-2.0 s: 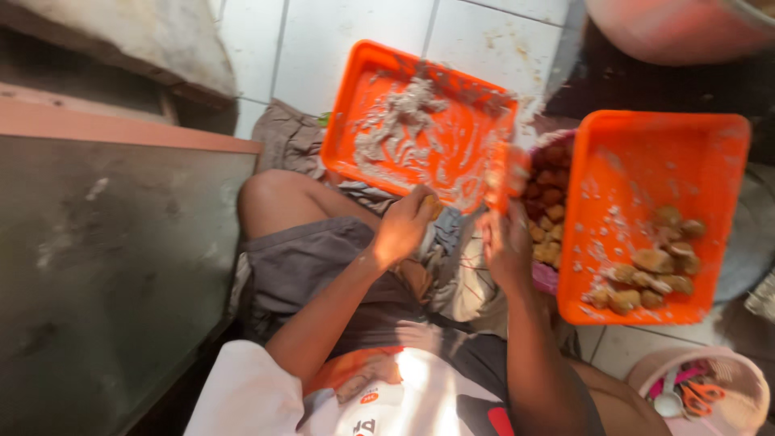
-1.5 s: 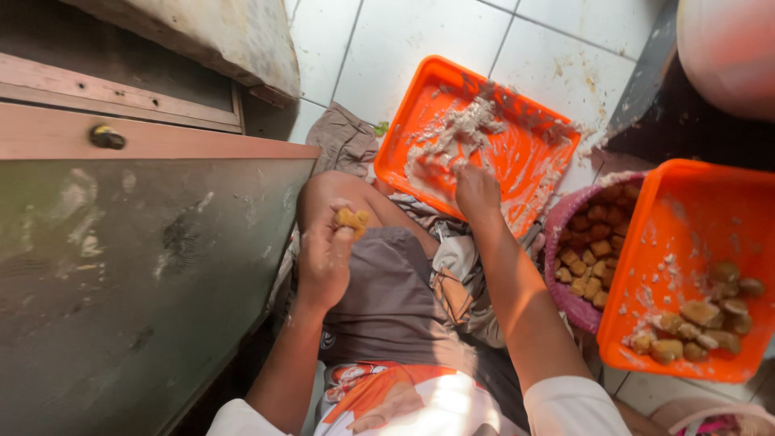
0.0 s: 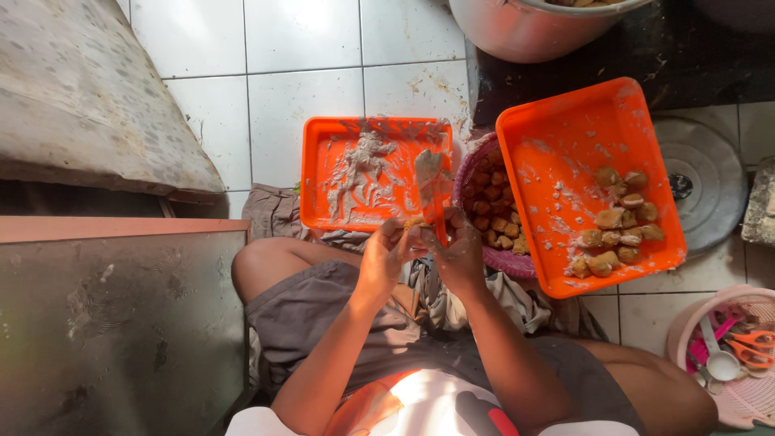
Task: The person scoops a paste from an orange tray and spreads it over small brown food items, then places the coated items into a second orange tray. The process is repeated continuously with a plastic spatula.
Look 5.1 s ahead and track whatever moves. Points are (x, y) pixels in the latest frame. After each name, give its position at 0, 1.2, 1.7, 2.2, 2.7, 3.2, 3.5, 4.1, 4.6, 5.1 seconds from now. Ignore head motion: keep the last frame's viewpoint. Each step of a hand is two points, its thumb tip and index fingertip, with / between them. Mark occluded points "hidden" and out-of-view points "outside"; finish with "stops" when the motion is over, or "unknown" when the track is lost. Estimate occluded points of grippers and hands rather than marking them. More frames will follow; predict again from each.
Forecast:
orange plastic spatula: (434, 196) (437, 229) (478, 226) (501, 239) (468, 250) (671, 312) (687, 312) (661, 316) (449, 189) (385, 183)
small brown fried tofu piece: (415, 225) (416, 214) (418, 225) (404, 220) (421, 243) (597, 236) (576, 236) stops
small brown fried tofu piece: hidden hidden hidden hidden hidden hidden hidden hidden (397, 220) (362, 250)
left hand: (414, 227)/(418, 223) (413, 229)/(408, 195) (421, 261)/(417, 203) (413, 237)/(408, 216) (437, 258)/(431, 235) (590, 273)/(626, 241) (526, 219)/(530, 208) (488, 225)/(484, 210) (395, 232)/(396, 215) (354, 255)/(360, 243)
right hand: (419, 233)/(427, 222) (452, 254)/(447, 249) (482, 246)/(499, 229) (503, 253)/(513, 239) (485, 276)/(487, 254) (669, 327)/(635, 312) (687, 328)/(646, 312) (666, 331)/(622, 318) (448, 215)/(445, 210) (388, 189)/(389, 191)

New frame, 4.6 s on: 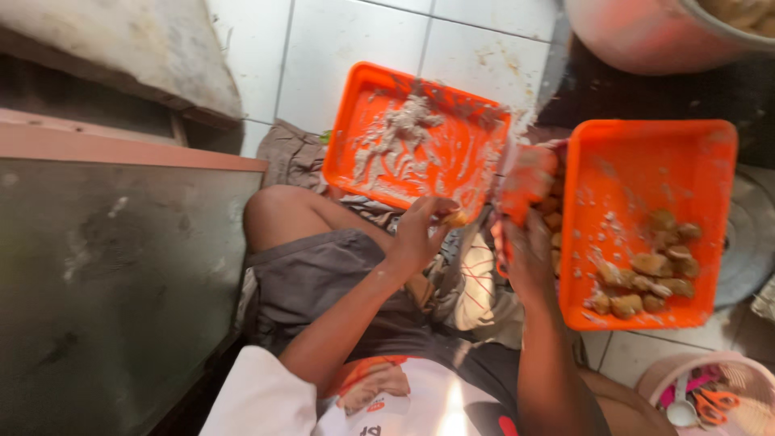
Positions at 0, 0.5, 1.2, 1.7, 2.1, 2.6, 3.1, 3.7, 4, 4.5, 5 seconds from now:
orange plastic spatula: (518, 200) (430, 159) (447, 159) (488, 179) (486, 230) (516, 234) (529, 262) (668, 334) (703, 368) (721, 371) (666, 318)
small brown fried tofu piece: (454, 218) (415, 249) (409, 194) (458, 202) (429, 177) (480, 199) (470, 197) (567, 258) (629, 247) stops
left hand: (446, 229)/(454, 212) (395, 239)/(404, 228) (413, 193)/(422, 182) (457, 219)/(456, 215) (442, 189)/(441, 186) (469, 239)/(465, 183) (479, 244)/(478, 192) (611, 297)/(632, 266) (657, 258)/(670, 227) (530, 242)/(533, 224) (543, 240)/(547, 233)
right hand: (508, 227)/(505, 220) (432, 167)/(431, 169) (454, 188)/(452, 178) (474, 213)/(473, 211) (500, 252)/(482, 264) (521, 257)/(525, 245) (533, 286)/(530, 278) (659, 359)/(628, 340) (689, 393)/(663, 370) (706, 394)/(675, 370) (645, 339)/(625, 327)

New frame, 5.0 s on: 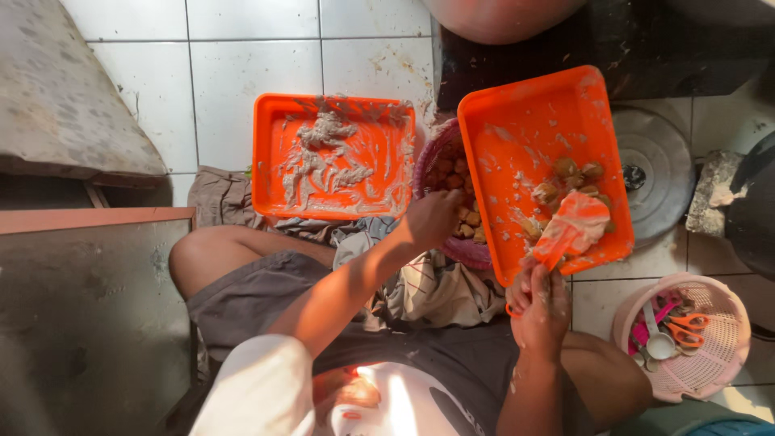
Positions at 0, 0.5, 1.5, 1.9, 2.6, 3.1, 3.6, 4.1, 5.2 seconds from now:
orange plastic spatula: (557, 245) (516, 219) (459, 230) (493, 248) (461, 237) (467, 247) (627, 296) (595, 270) (395, 185)
small brown fried tofu piece: hidden (462, 238) (445, 224) (446, 212) (441, 227) (409, 207) (510, 231) (495, 252) (495, 252)
left hand: (454, 211)/(456, 203) (452, 244)/(451, 238) (428, 235)/(437, 224) (417, 221)/(430, 216) (407, 236)/(426, 219) (410, 236)/(409, 209) (523, 248)/(534, 224) (445, 198)/(451, 184) (325, 200)/(325, 201)
right hand: (546, 269)/(530, 265) (456, 256)/(471, 247) (462, 260)/(450, 262) (480, 269)/(471, 261) (462, 260)/(463, 244) (473, 271)/(481, 249) (580, 278)/(591, 280) (562, 263)/(567, 264) (394, 208)/(387, 203)

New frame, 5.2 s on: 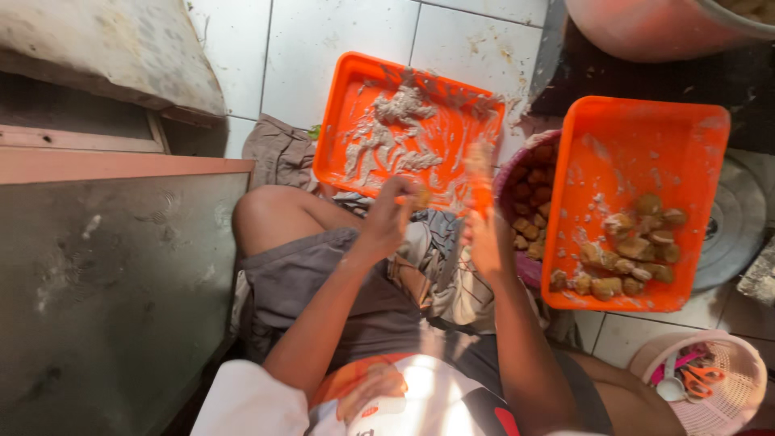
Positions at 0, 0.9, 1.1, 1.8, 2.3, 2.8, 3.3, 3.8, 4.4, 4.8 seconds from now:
orange plastic spatula: (481, 191) (395, 185) (395, 163) (484, 221) (506, 227) (508, 253) (544, 270) (527, 293) (669, 367) (678, 367)
small brown fried tofu piece: (418, 197) (335, 189) (351, 181) (467, 251) (477, 270) (506, 289) (519, 298) (597, 362) (698, 317) (698, 317)
left hand: (412, 195)/(411, 195) (324, 194)/(326, 188) (356, 193)/(343, 187) (448, 235)/(448, 218) (451, 243)/(454, 243) (480, 276)/(482, 230) (488, 273)/(489, 219) (530, 295)/(554, 272) (641, 295)/(677, 264) (553, 235)/(561, 218)
right hand: (473, 216)/(466, 208) (402, 182)/(423, 193) (405, 175)/(416, 201) (456, 252)/(463, 247) (478, 266)/(482, 261) (517, 285)/(515, 258) (548, 293)/(561, 269) (525, 335)/(505, 304) (657, 392)/(623, 378) (669, 388)/(635, 371)

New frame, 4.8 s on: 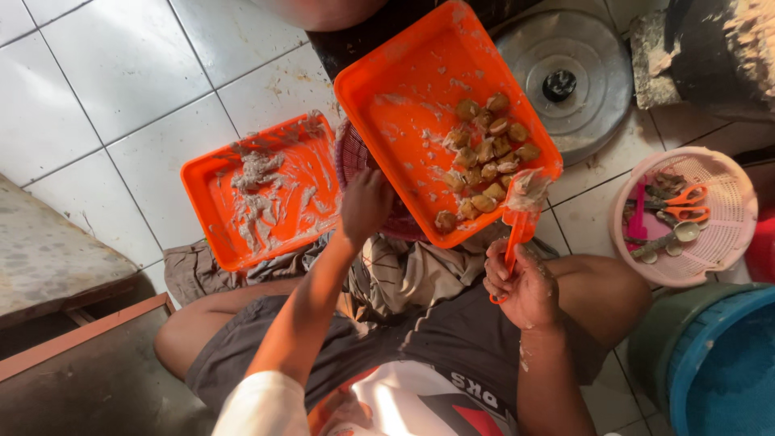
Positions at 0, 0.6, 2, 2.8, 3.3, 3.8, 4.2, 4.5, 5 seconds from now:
orange plastic spatula: (519, 224) (524, 225) (440, 189) (440, 197) (403, 227) (431, 233) (423, 226) (433, 233) (425, 268)
small brown fried tofu piece: hidden hidden (398, 250) (372, 218) (375, 230) (392, 240) (351, 229) (332, 201) (395, 260)
left hand: (391, 187)/(386, 171) (409, 198)/(408, 191) (400, 265)/(387, 261) (371, 216)/(365, 206) (375, 238)/(366, 203) (384, 272)/(372, 209) (369, 249)/(359, 206) (315, 224)/(323, 170) (401, 280)/(387, 244)
right hand: (524, 246)/(494, 252) (529, 250)/(498, 257) (414, 244)/(417, 234) (415, 238)/(410, 240) (414, 255)/(415, 233) (435, 262)/(441, 234) (434, 257)/(441, 234) (445, 264)/(447, 242) (434, 287)/(417, 258)

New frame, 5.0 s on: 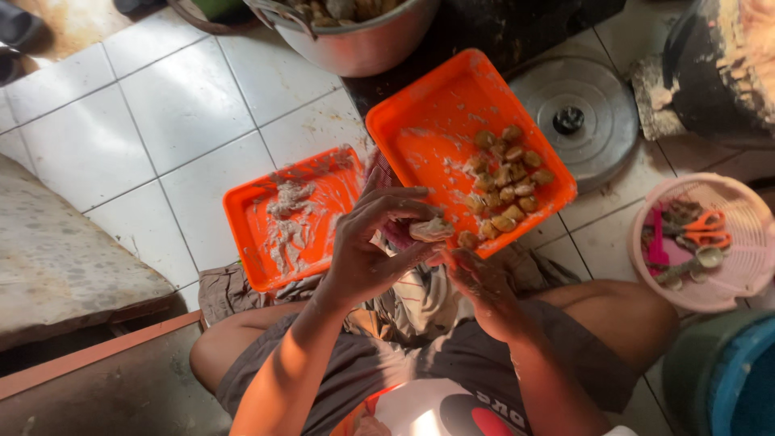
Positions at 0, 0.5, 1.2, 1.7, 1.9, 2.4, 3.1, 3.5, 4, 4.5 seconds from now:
orange plastic spatula: (451, 256) (563, 227) (589, 228) (456, 199) (369, 202) (320, 203) (292, 195) (336, 210) (391, 242) (394, 222)
small brown fried tofu piece: (430, 229) (484, 194) (462, 201) stops
small brown fried tofu piece: hidden hidden hidden hidden (352, 253) (291, 294) (327, 273) (329, 256) (334, 273) (369, 266)
left hand: (435, 246)/(423, 213) (484, 192)/(470, 165) (443, 228)/(438, 224) (414, 232)/(413, 222) (351, 253)/(350, 257) (293, 295)/(306, 291) (325, 273)/(327, 277) (331, 262)/(327, 260) (327, 270)/(331, 255) (366, 272)/(371, 263)
right hand: (461, 271)/(443, 248) (558, 245)/(533, 240) (586, 247)/(557, 241) (457, 229)/(450, 228) (378, 224)/(380, 227) (323, 211)/(323, 215) (308, 207)/(313, 216) (334, 254)/(341, 247) (386, 285)/(390, 269) (376, 282)/(382, 265)

